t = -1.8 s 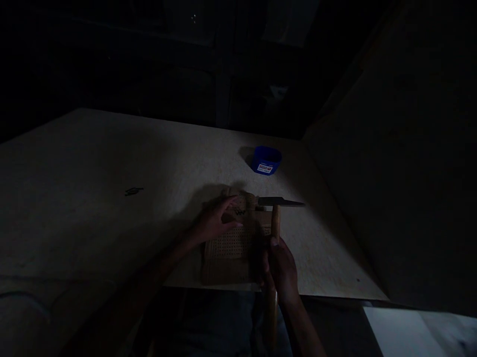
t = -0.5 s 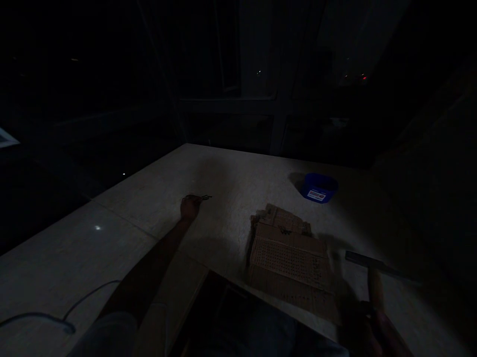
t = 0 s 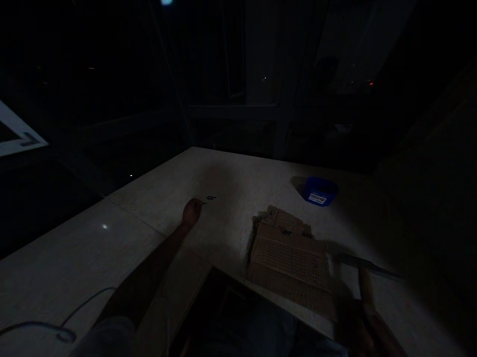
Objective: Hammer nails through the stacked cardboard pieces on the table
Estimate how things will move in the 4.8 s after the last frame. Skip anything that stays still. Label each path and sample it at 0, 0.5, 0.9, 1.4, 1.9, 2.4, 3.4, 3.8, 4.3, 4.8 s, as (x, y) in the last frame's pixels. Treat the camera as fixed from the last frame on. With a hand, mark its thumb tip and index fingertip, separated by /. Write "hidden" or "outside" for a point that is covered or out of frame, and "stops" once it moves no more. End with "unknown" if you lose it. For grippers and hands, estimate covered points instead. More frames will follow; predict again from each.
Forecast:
wooden-handled hammer: hidden (368, 296) (367, 294) (363, 289) (360, 286) (358, 286) (303, 242) (311, 243) (309, 243) (302, 234)
small dark nail: (203, 203) (203, 202) (245, 205) (278, 222) (284, 229) stops
left hand: (201, 203)/(202, 205) (205, 197)/(203, 199) (244, 202)/(243, 202) (277, 222)/(275, 220) (280, 228)/(284, 225) stops

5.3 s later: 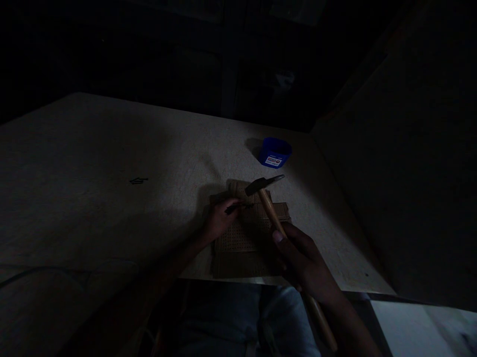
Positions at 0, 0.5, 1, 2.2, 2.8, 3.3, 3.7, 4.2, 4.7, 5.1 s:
wooden-handled hammer: (273, 217) (273, 217) (273, 217) hidden (284, 210) (303, 224) (304, 239) (303, 245) (303, 250) (305, 253)
small dark nail: hidden hidden hidden hidden hidden hidden hidden (125, 182) (128, 183) (213, 197)
left hand: (240, 207)/(244, 202) (240, 208)/(244, 203) (240, 208)/(243, 202) (240, 209)/(240, 195) (244, 211)/(244, 196) (200, 196)/(201, 183) (142, 193)/(142, 182) (129, 184)/(134, 182) (127, 179)/(129, 179) (213, 191)/(210, 191)

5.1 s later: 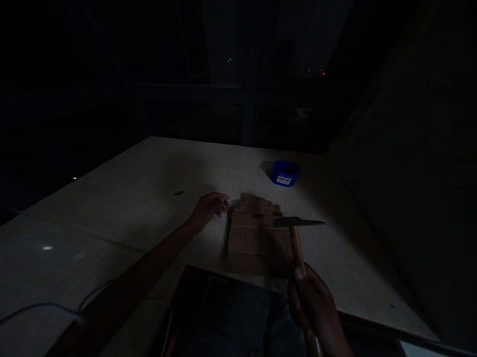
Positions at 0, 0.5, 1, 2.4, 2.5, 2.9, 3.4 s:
wooden-handled hammer: (298, 253) (293, 246) (285, 241) (268, 223) (262, 229) (263, 228) (267, 223)
small dark nail: (227, 203) (251, 212) (256, 215) (251, 214) stops
left hand: (227, 198)/(226, 200) (251, 213)/(249, 210) (251, 216)/(255, 215) (249, 218)/(250, 204) (250, 219)/(251, 207) stops
right hand: (296, 266)/(294, 290) (292, 257)/(288, 276) (282, 250)/(280, 267) (265, 235)/(263, 246) (260, 236)/(257, 242) (262, 237)/(259, 241) (265, 233)/(264, 242)

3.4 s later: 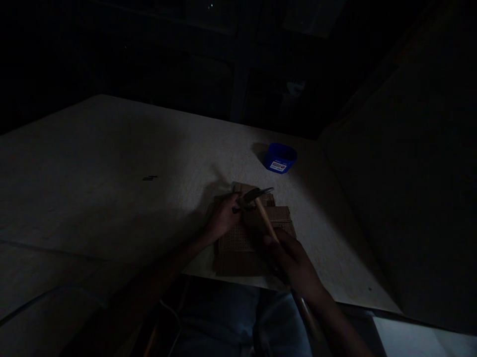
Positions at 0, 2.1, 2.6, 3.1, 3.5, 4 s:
wooden-handled hammer: (267, 222) (283, 235) (286, 237) (277, 232) (276, 232) (278, 229)
small dark nail: hidden (181, 189) (247, 207) stops
left hand: (243, 212)/(245, 199) (177, 187)/(178, 186) (246, 208)/(244, 206) (242, 206)/(243, 205) stops
right hand: (266, 235)/(262, 243) (281, 250)/(271, 252) (281, 248)/(273, 253) (275, 240)/(265, 243) (272, 242)/(267, 249) (275, 240)/(267, 247)

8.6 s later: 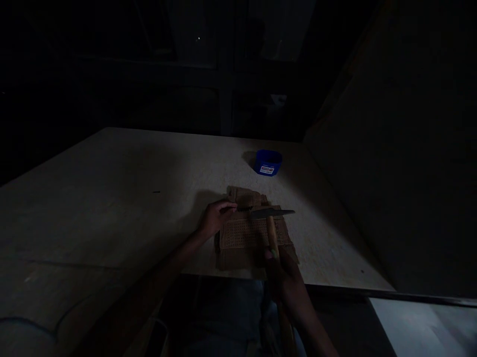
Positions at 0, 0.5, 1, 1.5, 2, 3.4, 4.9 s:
wooden-handled hammer: (273, 238) (269, 236) (267, 234) (258, 209) (253, 214) (267, 217) (283, 236)
right hand: (269, 250)/(264, 257) (265, 246)/(259, 247) (263, 243)/(257, 246) (258, 222)/(254, 224) (254, 227)/(249, 226) (263, 225)/(261, 233) (279, 246)/(274, 250)

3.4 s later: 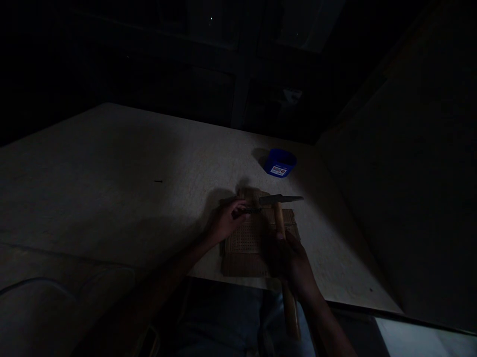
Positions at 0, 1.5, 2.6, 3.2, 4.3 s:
wooden-handled hammer: (280, 224) (299, 249) (288, 235) (279, 235) (275, 217)
small dark nail: (159, 180) hidden (248, 207) (247, 209) (244, 207)
right hand: (277, 233)/(272, 240) (297, 261)/(286, 261) (286, 241)/(282, 255) (276, 241)/(273, 253) (273, 232)/(266, 229)

